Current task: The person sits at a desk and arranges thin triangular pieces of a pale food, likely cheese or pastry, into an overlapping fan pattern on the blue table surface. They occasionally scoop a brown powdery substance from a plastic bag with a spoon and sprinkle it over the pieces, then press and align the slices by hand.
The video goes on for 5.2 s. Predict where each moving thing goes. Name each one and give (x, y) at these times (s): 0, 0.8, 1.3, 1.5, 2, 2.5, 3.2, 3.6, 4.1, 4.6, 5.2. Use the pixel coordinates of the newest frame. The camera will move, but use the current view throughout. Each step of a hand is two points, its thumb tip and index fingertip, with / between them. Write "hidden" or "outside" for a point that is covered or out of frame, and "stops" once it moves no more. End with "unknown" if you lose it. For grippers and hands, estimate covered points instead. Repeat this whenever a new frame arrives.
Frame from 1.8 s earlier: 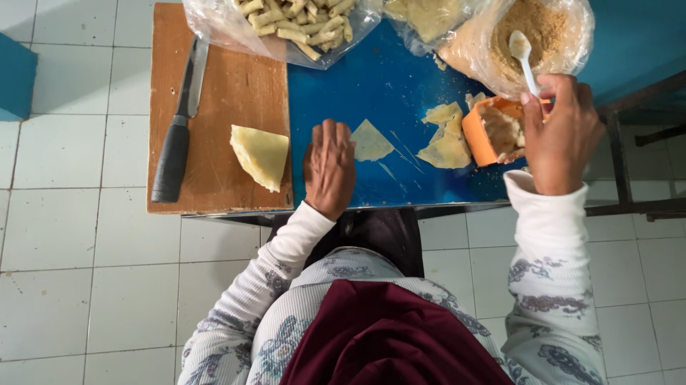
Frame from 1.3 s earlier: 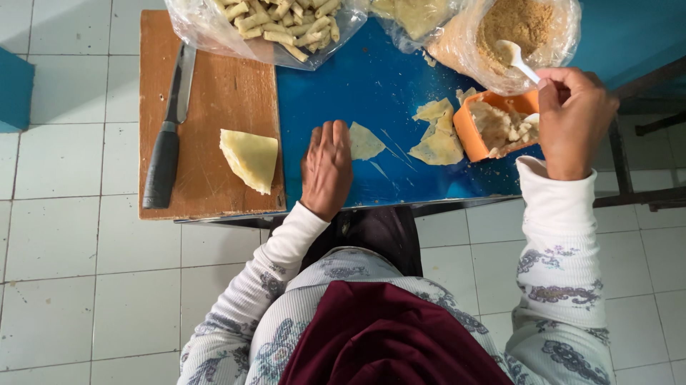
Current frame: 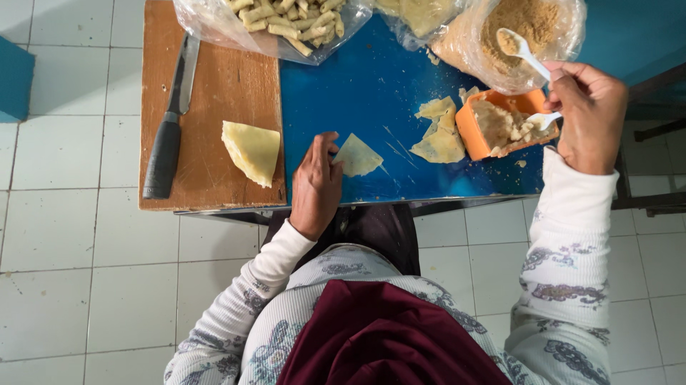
white plastic spoon: (525, 55) (373, 156) (391, 146) (513, 68) (511, 61) stops
left hand: (338, 163)/(334, 136) (343, 162)/(333, 134) (347, 160)/(338, 134) (349, 158)/(344, 134) (357, 175)/(343, 138) (360, 178)/(352, 150) (358, 169)/(355, 157) (349, 149)/(348, 152) (358, 162)/(351, 157) (355, 156)/(350, 153) (351, 154)/(346, 147)
right hand: (554, 72)/(546, 64) (406, 155)/(403, 152) (429, 150)/(423, 146) (538, 98)/(529, 88) (402, 158)/(399, 142) (384, 158)/(383, 151) (373, 155)/(373, 151) (371, 152)/(367, 148) (363, 163)/(367, 156) (364, 160)/(365, 151) (376, 164)/(360, 144)

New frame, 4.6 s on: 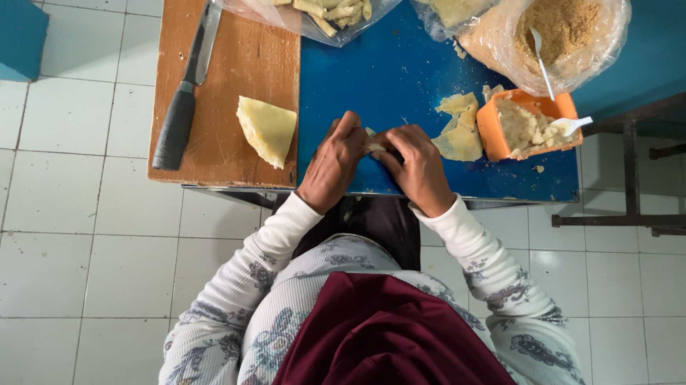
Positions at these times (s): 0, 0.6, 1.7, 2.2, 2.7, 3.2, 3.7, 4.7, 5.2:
stack of triangular pastry wrappers: (267, 128) (267, 128) (267, 128) (267, 128) (267, 128) (267, 128) (267, 128) (271, 129) (288, 129)
thin triangular pastry wrapper: hidden hidden hidden (417, 128) (387, 146) (385, 153) (384, 154) (445, 140) (463, 141)
left hand: (367, 146)/(362, 142) (363, 143)/(358, 135) (356, 150)/(352, 149) (366, 146)/(370, 136) (362, 171)/(375, 153) (352, 175)/(368, 157) (364, 177)/(367, 157) (268, 128)/(243, 110) (291, 124)/(269, 111)
right hand: (375, 151)/(377, 142) (387, 156)/(373, 134) (478, 77)/(472, 71) (422, 142)/(423, 137) (419, 162)/(412, 147) (412, 171)/(409, 165) (435, 133)/(443, 128) (461, 138)/(454, 130) (326, 153)/(325, 132)

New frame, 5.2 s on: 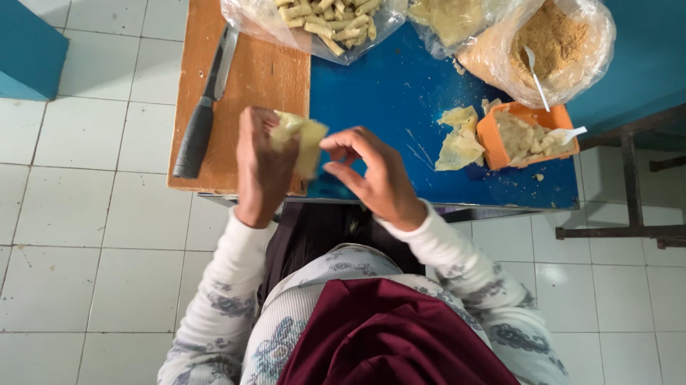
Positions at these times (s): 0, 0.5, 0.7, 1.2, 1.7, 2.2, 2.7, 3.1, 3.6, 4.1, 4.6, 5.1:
stack of triangular pastry wrappers: (299, 140) (376, 130) (371, 135) (371, 137) (372, 140) (374, 137) (374, 134) (376, 131) (377, 131) (375, 134) (378, 138) (378, 145)
left hand: (300, 136)/(280, 124) (365, 132)/(355, 127) (374, 135)/(354, 126) (372, 136)/(354, 127) (372, 138)/(355, 127) (367, 139)/(358, 126) (361, 138)/(359, 126) (363, 143)/(360, 130) (369, 145)/(360, 137) (373, 146)/(363, 141) (376, 147)/(364, 146) (369, 142)/(363, 140)
right hand: (334, 163)/(333, 143) (385, 132)/(387, 129) (386, 133)/(383, 134) (390, 133)/(383, 138) (389, 135)/(385, 139) (385, 147)/(385, 139) (382, 146)/(386, 135) (380, 140)/(385, 137) (378, 142)/(387, 138) (384, 141)/(389, 138) (384, 141)/(391, 138) (391, 143)/(392, 140)

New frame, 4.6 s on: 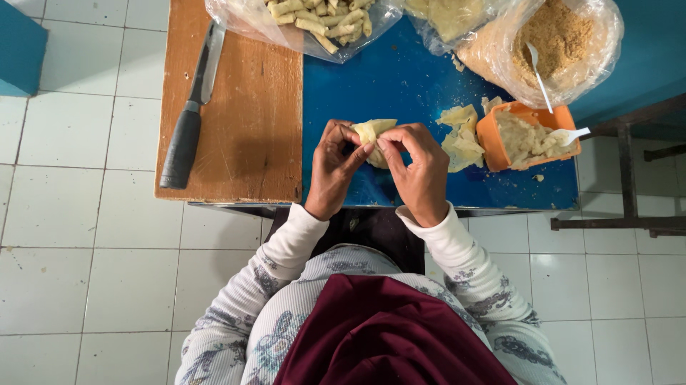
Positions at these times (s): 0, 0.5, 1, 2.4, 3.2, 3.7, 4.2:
stack of triangular pastry wrappers: (374, 138) (374, 145) (364, 147) (369, 146) (365, 148) (366, 144) (360, 140)
thin triangular pastry wrapper: hidden hidden (388, 143) (391, 97) stops
left hand: (373, 147)/(361, 146) (365, 142)/(359, 139) (369, 138)/(353, 132) (362, 140)/(354, 140) (353, 142)/(344, 145) (349, 140)/(345, 145) (350, 140)/(348, 141)
right hand: (381, 141)/(388, 138) (388, 143)/(389, 139) (405, 129)/(397, 134) (384, 141)/(383, 144) (400, 107)/(400, 105) (397, 119)/(393, 109) (369, 146)/(375, 139)

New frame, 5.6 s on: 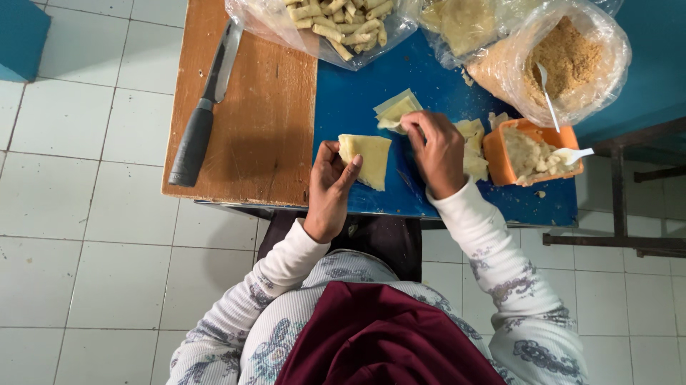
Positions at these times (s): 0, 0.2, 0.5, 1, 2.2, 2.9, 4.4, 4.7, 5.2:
right hand: (407, 121)/(410, 119) (403, 131)/(405, 128) (405, 131)/(402, 121) (385, 155)/(387, 154) (407, 143)/(405, 138) (378, 160)/(383, 153) (381, 168)/(392, 150) (381, 157)/(383, 156) (401, 156)/(399, 157)

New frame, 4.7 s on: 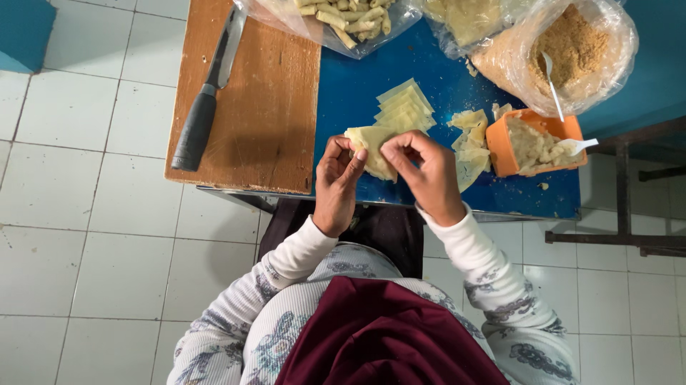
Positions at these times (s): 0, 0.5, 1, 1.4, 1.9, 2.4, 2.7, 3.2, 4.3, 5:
stack of triangular pastry wrappers: (371, 149) (368, 153) (367, 157) (367, 160) (370, 152) (375, 162) (374, 163) (371, 162) (355, 162) (365, 160)
thin triangular pastry wrapper: hidden (389, 146) (408, 115) (399, 141) stops
thin triangular pastry wrapper: hidden hidden hidden hidden hidden hidden hidden hidden (389, 153) (404, 157)
left hand: (362, 151)/(356, 149) (361, 151)/(358, 150) (352, 157)/(349, 155) (346, 158)/(347, 158) (357, 156)/(355, 155) (383, 168)/(363, 155) (390, 176)/(366, 155) (379, 170)/(365, 155) (353, 169)/(335, 159) (360, 163)/(346, 158)
right hand: (383, 148)/(385, 147) (403, 147)/(401, 148) (425, 123)/(426, 121) (403, 156)/(400, 148) (379, 163)/(386, 157) (392, 158)/(388, 163) (392, 157)/(390, 166) (387, 168)/(393, 157) (395, 158)/(399, 151) (423, 144)/(412, 135)

